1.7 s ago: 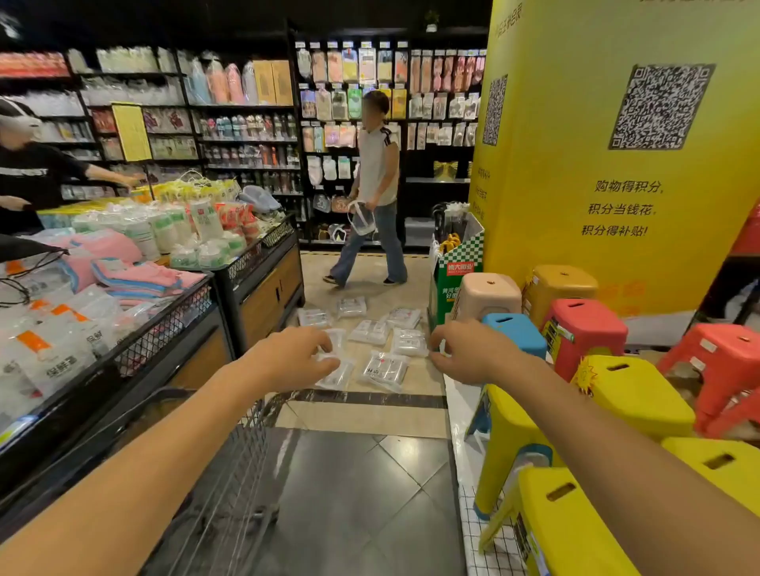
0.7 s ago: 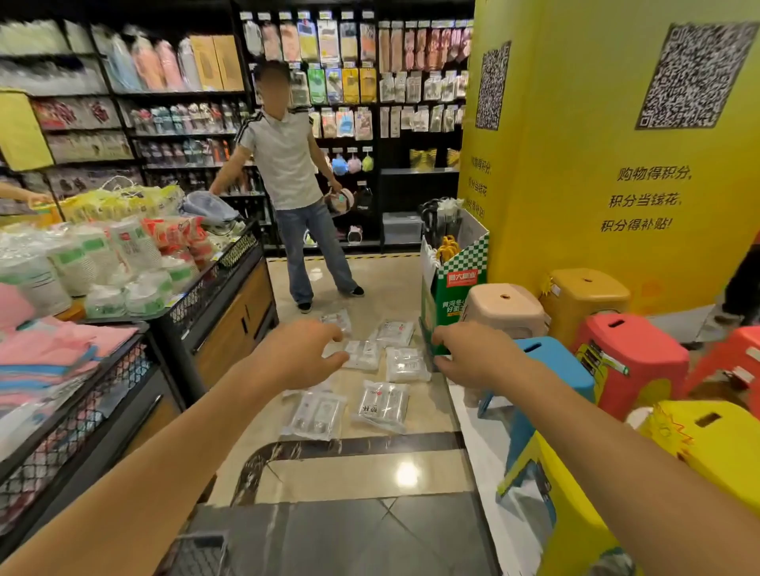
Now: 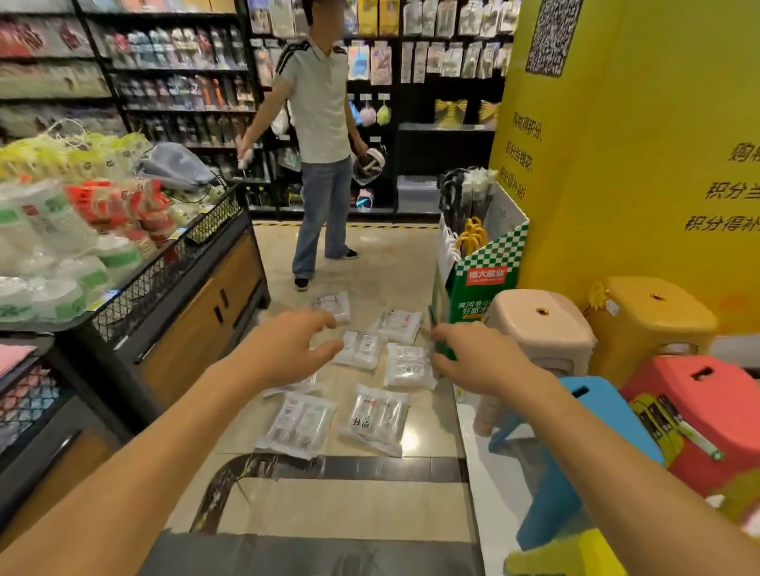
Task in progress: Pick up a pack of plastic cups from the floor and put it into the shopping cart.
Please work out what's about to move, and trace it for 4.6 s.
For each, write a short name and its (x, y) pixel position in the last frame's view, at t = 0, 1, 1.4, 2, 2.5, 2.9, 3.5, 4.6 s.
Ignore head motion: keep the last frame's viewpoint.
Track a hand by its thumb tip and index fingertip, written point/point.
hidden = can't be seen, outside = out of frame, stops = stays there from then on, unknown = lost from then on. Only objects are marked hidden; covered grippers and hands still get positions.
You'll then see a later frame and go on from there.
clear pack of plastic cups: (378, 418) (378, 418) (378, 418) (375, 399) (348, 258) (300, 164) (222, 176) outside
left hand: (344, 340)/(337, 320) (365, 332)/(362, 317) (361, 391)/(361, 380) (361, 390)/(359, 377) (329, 254)/(321, 238) (274, 146)/(257, 131) (204, 150)/(153, 146) outside
right hand: (428, 355)/(429, 336) (406, 346)/(408, 339) (390, 400)/(396, 390) (386, 395)/(397, 381) (363, 247)/(371, 232) (321, 145)/(322, 129) (234, 144)/(214, 127) outside

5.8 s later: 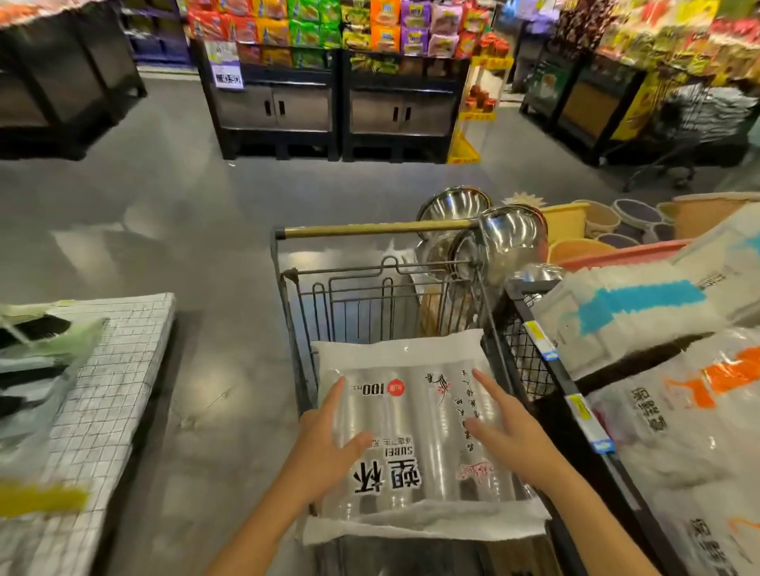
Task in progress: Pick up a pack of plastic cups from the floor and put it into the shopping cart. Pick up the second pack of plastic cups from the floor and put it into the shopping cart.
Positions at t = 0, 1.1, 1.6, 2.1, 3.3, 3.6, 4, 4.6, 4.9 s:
clear pack of plastic cups: (416, 433) (393, 501) (353, 407) stops
left hand: (374, 432)/(343, 374) (376, 453)/(355, 419) (369, 356)/(361, 355) (215, 283)/(206, 259) unknown
right hand: (464, 419)/(474, 368) (420, 444)/(425, 416) (421, 346)/(420, 334) (344, 252)/(338, 229) unknown

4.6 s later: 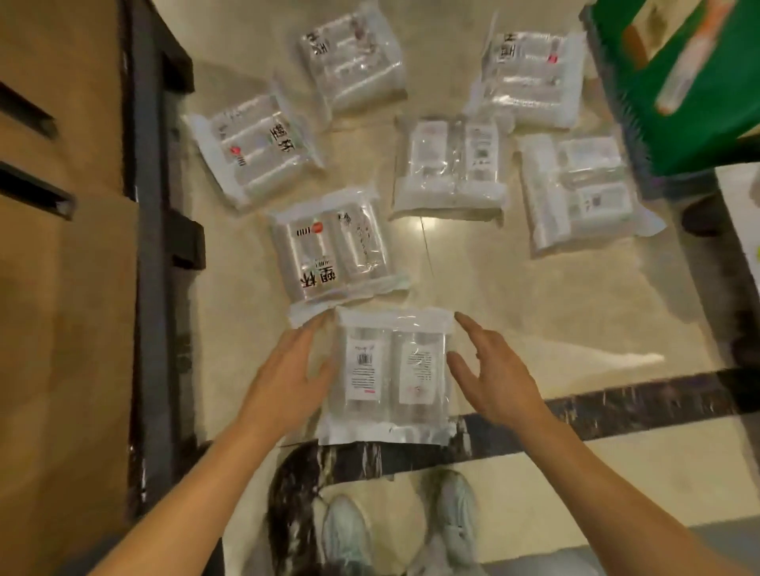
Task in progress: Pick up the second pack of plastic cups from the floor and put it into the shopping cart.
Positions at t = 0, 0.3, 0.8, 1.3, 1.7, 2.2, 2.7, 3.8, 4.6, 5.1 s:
clear pack of plastic cups: (388, 375) (388, 372) (422, 352) hidden hidden hidden hidden hidden hidden hidden
left hand: (333, 356)/(328, 310) (348, 362)/(338, 326) (378, 330)/(361, 275) unknown
right hand: (447, 352)/(457, 311) (425, 363)/(437, 330) (472, 333)/(496, 285) unknown

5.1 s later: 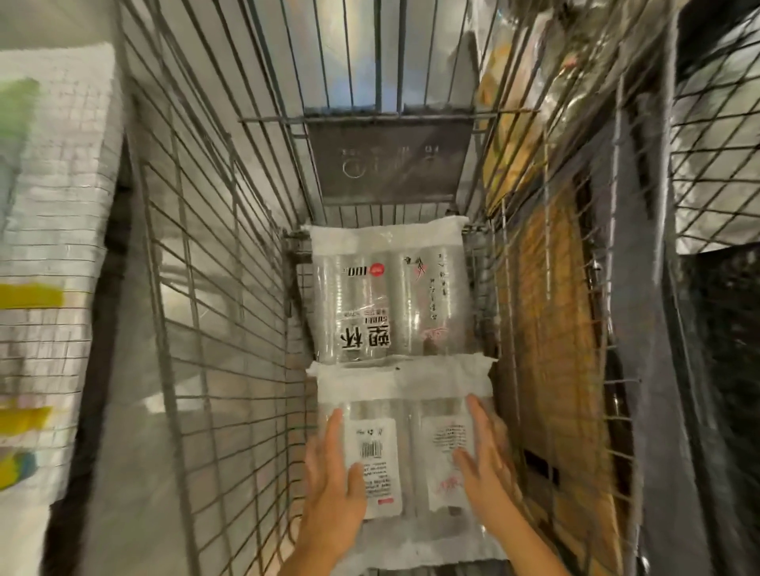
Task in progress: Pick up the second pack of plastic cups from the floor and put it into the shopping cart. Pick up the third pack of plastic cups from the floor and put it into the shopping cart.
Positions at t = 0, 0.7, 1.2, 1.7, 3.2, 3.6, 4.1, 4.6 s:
clear pack of plastic cups: (410, 461) outside outside hidden hidden hidden hidden hidden
left hand: (359, 461)/(347, 407) (334, 417)/(328, 372) unknown
right hand: (457, 451)/(468, 395) (462, 408)/(462, 363) unknown

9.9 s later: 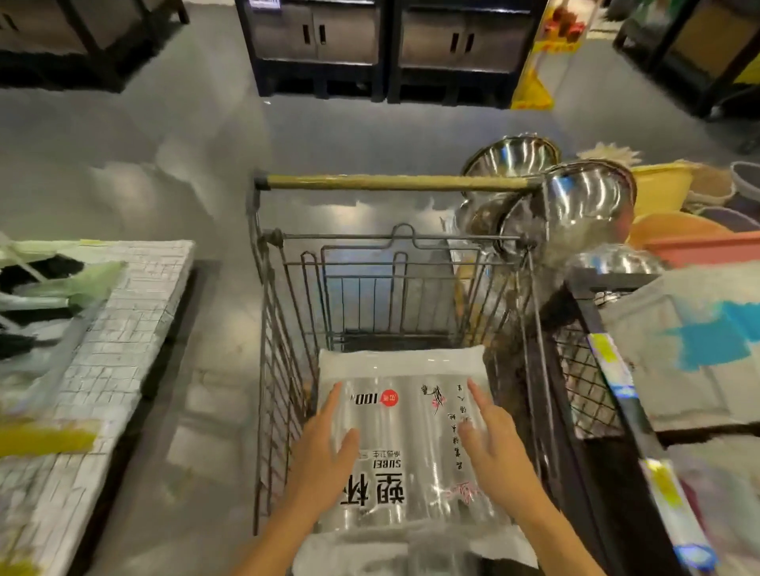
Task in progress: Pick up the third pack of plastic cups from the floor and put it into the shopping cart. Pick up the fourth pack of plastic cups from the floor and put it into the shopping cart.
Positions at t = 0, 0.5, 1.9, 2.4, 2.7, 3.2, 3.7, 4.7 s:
left hand: (357, 429)/(342, 380) (357, 432)/(343, 397) unknown
right hand: (458, 419)/(469, 379) (426, 428)/(435, 397) outside unknown

